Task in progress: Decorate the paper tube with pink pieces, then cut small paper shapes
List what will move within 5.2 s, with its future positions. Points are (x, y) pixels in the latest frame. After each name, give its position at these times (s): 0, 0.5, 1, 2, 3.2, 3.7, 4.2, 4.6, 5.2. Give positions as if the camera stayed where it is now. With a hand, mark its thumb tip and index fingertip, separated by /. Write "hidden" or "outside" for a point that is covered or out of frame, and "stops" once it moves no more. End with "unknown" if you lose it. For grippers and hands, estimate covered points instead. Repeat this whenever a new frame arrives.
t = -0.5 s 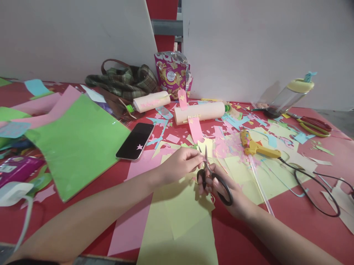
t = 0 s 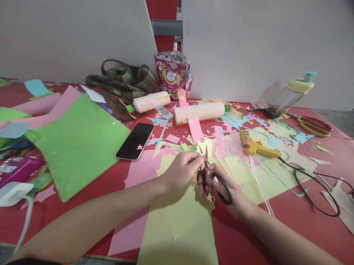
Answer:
black-handled scissors: (210, 176) (209, 177) (209, 177) (210, 177) (224, 165) (224, 165) (224, 164) (212, 173) (210, 176)
tiny yellow paper cutout: (205, 158) (205, 159) (205, 159) (206, 160) (210, 171) (204, 164) (210, 168) (201, 151) (203, 154)
left hand: (206, 158)/(202, 174) (206, 159)/(202, 176) (206, 160)/(200, 177) (206, 161)/(201, 177) (211, 177)/(201, 186) (204, 165)/(199, 176) (212, 169)/(204, 182) (201, 150)/(194, 165) (203, 155)/(192, 166)
right hand: (212, 179)/(211, 182) (210, 180)/(208, 183) (208, 180)/(206, 182) (209, 180)/(207, 183) (213, 173)/(221, 165) (213, 172)/(222, 165) (214, 172)/(223, 165) (216, 180)/(214, 174) (216, 185)/(211, 179)

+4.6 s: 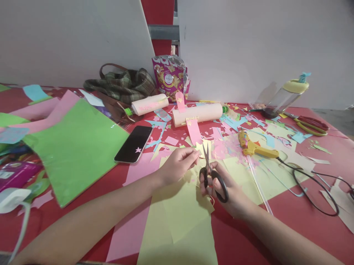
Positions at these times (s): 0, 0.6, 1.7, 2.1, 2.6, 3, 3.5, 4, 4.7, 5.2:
left hand: (199, 152)/(192, 167) (201, 157)/(190, 168) (201, 158)/(191, 168) (201, 159)/(189, 168) stops
right hand: (214, 181)/(212, 175) (214, 187)/(210, 181) stops

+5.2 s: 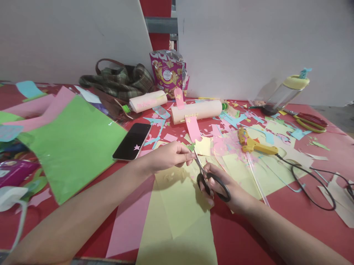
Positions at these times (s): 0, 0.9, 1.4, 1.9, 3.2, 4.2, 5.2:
black-handled scissors: (207, 176) (207, 176) (207, 175) (208, 173) (222, 162) stops
tiny yellow paper cutout: (195, 155) (195, 154) (195, 154) (198, 153) (208, 169) stops
left hand: (198, 157)/(187, 168) (197, 158)/(188, 168) (199, 156)/(189, 167) (199, 153)/(189, 166) (209, 170)/(201, 185) stops
right hand: (209, 179)/(209, 179) (209, 179)/(208, 182) (210, 179)/(208, 179) (216, 178)/(209, 178) (212, 170)/(222, 163) (211, 172)/(223, 164) (209, 173)/(220, 166)

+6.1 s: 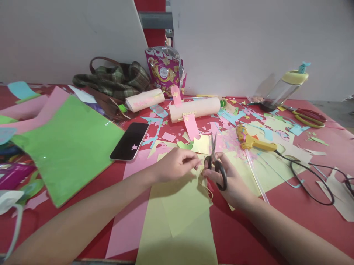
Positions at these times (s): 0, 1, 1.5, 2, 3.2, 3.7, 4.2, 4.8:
black-handled scissors: (215, 163) (206, 173) (205, 173) (205, 174) (205, 173) (204, 175) stops
tiny yellow paper cutout: (201, 161) (196, 152) (197, 153) (196, 154) (199, 155) (199, 156) stops
left hand: (201, 161)/(193, 172) (195, 153)/(190, 163) (195, 154)/(190, 163) (194, 155)/(189, 164) (198, 156)/(194, 168) (200, 158)/(197, 174) (200, 160)/(194, 175) (201, 161)/(195, 176)
right hand: (207, 171)/(216, 164) (210, 179)/(205, 174) (209, 178)/(206, 175) (205, 178)/(207, 176) (206, 177)/(207, 177) (203, 181)/(205, 183) (202, 183)/(201, 184) (199, 184)/(203, 184)

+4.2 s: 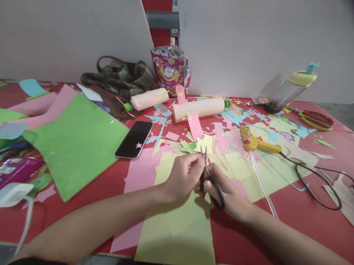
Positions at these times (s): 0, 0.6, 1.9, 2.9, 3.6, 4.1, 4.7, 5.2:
black-handled scissors: (209, 177) (207, 177) (220, 165) (220, 163) (219, 164) (223, 162) (232, 156) (225, 163)
left hand: (204, 159)/(198, 174) (205, 161)/(199, 175) (189, 163)/(185, 171) (178, 154)/(181, 154) (200, 168)/(203, 155) (195, 163)/(200, 148) (208, 199)/(219, 166) (202, 172)/(201, 173)
right hand: (206, 183)/(205, 184) (203, 183)/(206, 184) (210, 173)/(222, 165) (210, 170)/(223, 163) (210, 170)/(220, 163) (213, 168)/(224, 161) (220, 161)/(232, 157) (214, 168)/(226, 160)

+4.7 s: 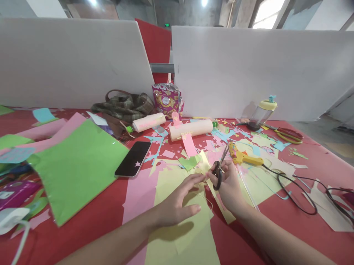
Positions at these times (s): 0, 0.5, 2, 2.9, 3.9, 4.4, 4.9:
black-handled scissors: (220, 169) (214, 175) (209, 176) (209, 177) (196, 189) stops
notched pale yellow paper sheet: (185, 201) (185, 201) (188, 206) (185, 206) (178, 199) (173, 196) (174, 194)
left hand: (200, 208)/(208, 177) (195, 184)/(194, 185) (195, 185)/(198, 182) (201, 187)/(200, 196) (185, 171)/(186, 184) (185, 172)/(188, 188) (185, 171)/(188, 187)
right hand: (210, 174)/(220, 169) (205, 180)/(215, 172) (203, 183)/(212, 175) (200, 185)/(210, 176) (202, 194)/(197, 196) (201, 194)/(195, 194) (197, 192)/(196, 195)

